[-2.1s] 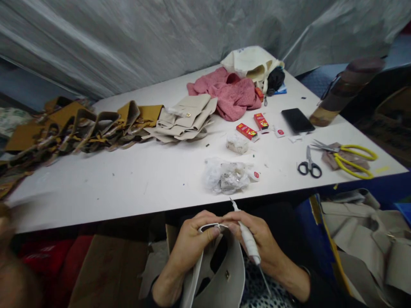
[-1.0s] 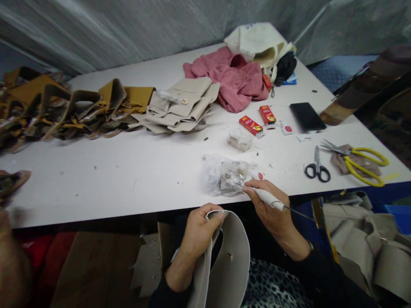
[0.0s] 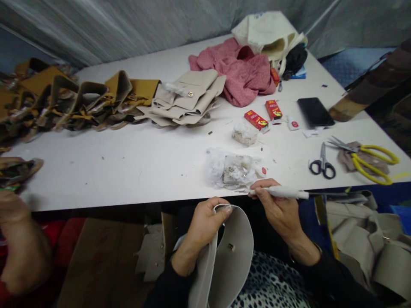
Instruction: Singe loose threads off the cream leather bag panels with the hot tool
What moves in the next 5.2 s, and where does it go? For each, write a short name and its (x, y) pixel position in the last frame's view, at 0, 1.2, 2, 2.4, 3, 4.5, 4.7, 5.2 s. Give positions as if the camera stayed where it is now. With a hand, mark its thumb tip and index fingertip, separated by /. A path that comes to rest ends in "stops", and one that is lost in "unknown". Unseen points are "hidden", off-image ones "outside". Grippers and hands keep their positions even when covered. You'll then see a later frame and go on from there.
white pen-shaped hand tool: (283, 192) (283, 204) (253, 180) (262, 192) (255, 194) (292, 289) (256, 283) (182, 260)
cream leather bag body: (225, 254) (225, 254) (219, 255) (217, 260) (219, 262) (150, 264) (168, 258) (158, 272)
left hand: (231, 209)/(231, 210) (231, 212)/(228, 215) (219, 203)/(215, 204) (220, 205)/(215, 205) (224, 207)/(218, 207) (72, 293)/(70, 282) (122, 281)/(119, 278) (131, 290)/(129, 290)
right hand: (255, 188)/(251, 191) (260, 197)/(253, 202) (238, 178)/(241, 180) (241, 192)/(237, 200) (234, 197)/(232, 203) (257, 256)/(252, 248) (227, 275)/(224, 262) (176, 259)/(171, 255)

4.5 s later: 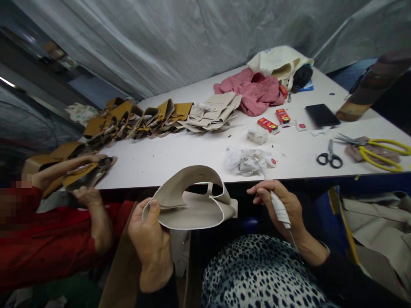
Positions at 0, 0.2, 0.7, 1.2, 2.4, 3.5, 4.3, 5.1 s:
white pen-shaped hand tool: (279, 208) (257, 211) (210, 204) (223, 204) (230, 218) (277, 178) (270, 161) (274, 175)
cream leather bag body: (191, 201) (199, 211) (194, 212) (200, 212) (199, 248) (188, 246) (240, 222) (239, 230)
left hand: (159, 197)/(155, 198) (173, 213)/(170, 215) (178, 220)/(176, 224) (179, 223)/(175, 230) (171, 224)/(166, 213) (216, 185)/(214, 186) (243, 195)/(244, 196) (252, 197)/(253, 198)
right hand: (257, 190)/(255, 190) (239, 205)/(237, 200) (206, 203)/(203, 200) (228, 199)/(219, 200) (218, 215)/(220, 215) (262, 169)/(258, 158) (258, 159)/(256, 161) (258, 178)/(256, 187)

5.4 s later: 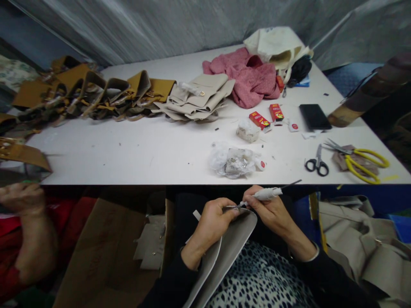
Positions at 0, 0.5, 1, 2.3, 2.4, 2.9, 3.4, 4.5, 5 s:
white pen-shaped hand tool: (266, 194) (263, 190) (269, 169) (256, 189) (256, 190) (272, 228) (262, 204) (251, 224) (256, 231)
cream leather bag body: (222, 252) (227, 253) (219, 243) (218, 253) (218, 253) (217, 259) (221, 274) (216, 276) (216, 276)
left hand: (239, 210)/(240, 211) (239, 218)/(241, 220) (226, 204)/(226, 205) (232, 211)/(234, 210) (232, 211)/(234, 210) (232, 215)/(232, 214) (244, 231)/(246, 230) (243, 223)/(246, 228) (244, 219)/(245, 217)
right hand: (246, 196)/(245, 202) (246, 195)/(248, 206) (254, 164)/(251, 165) (240, 194)/(240, 202) (239, 195)/(239, 202) (245, 225)/(241, 226) (245, 215)/(249, 225) (237, 229)/(244, 221) (243, 228)/(247, 227)

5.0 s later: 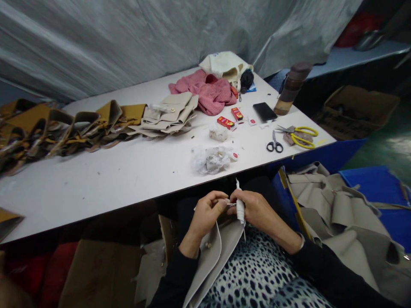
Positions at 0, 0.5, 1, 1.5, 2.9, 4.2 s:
white pen-shaped hand tool: (240, 207) (296, 207) (281, 179) (268, 157) (146, 62) (255, 17)
cream leather bag body: (215, 252) (237, 225) hidden hidden hidden hidden
cream leather bag body: (170, 111) (170, 111) (170, 111) (170, 111) (139, 82) (175, 50)
left hand: (227, 199)/(229, 199) (209, 188)/(210, 190) (205, 192)/(206, 195) (145, 176)/(150, 177) (154, 177)/(159, 179) (155, 172)/(151, 170)
right hand: (230, 208)/(233, 206) (272, 192)/(273, 197) unknown

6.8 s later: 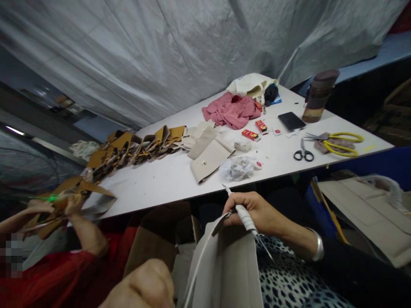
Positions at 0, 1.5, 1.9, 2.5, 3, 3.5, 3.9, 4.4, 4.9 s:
white pen-shaped hand tool: (245, 216) (266, 167) (257, 162) (258, 164) (254, 179) (256, 184) (265, 177) (256, 160) (243, 163)
cream leather bag body: (225, 265) (236, 222) (235, 221) (229, 232) (231, 236) (231, 235) (231, 230) (227, 228) (224, 234)
left hand: outside/(143, 294) (234, 199)/(237, 204) (238, 197)/(239, 201) (239, 200)/(240, 202) (243, 201)/(243, 202) (243, 203)/(243, 205) (241, 202)/(241, 205) (235, 199)/(233, 202) (234, 200)/(233, 203)
right hand: (222, 224)/(226, 219) (251, 163)/(249, 163) (243, 162)/(243, 164) (243, 163)/(244, 166) (243, 181)/(245, 191) (244, 187)/(245, 194) (252, 178)/(250, 185) (243, 161)/(244, 163) (233, 165)/(240, 166)

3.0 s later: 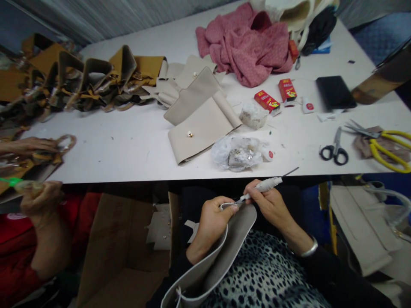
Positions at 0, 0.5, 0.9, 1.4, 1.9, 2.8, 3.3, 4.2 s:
white pen-shaped hand tool: (265, 186) (266, 193) (286, 192) (278, 159) (253, 158) (251, 181) (249, 185) (283, 216)
cream leather bag body: (215, 257) (216, 255) (217, 248) (212, 245) (207, 252) (206, 254) (207, 256) (208, 273)
left hand: (237, 206)/(237, 205) (236, 208)/(237, 210) (235, 208)/(233, 210) (227, 203)/(224, 204) (226, 205)/(223, 204) (231, 205)/(227, 204) (230, 205)/(226, 204) (230, 215)/(224, 213)
right hand: (248, 186)/(246, 197) (246, 194)/(244, 201) (263, 187)/(256, 194) (256, 156)/(255, 157) (238, 158)/(246, 159) (235, 186)/(236, 195) (233, 191)/(233, 196) (255, 214)/(251, 216)

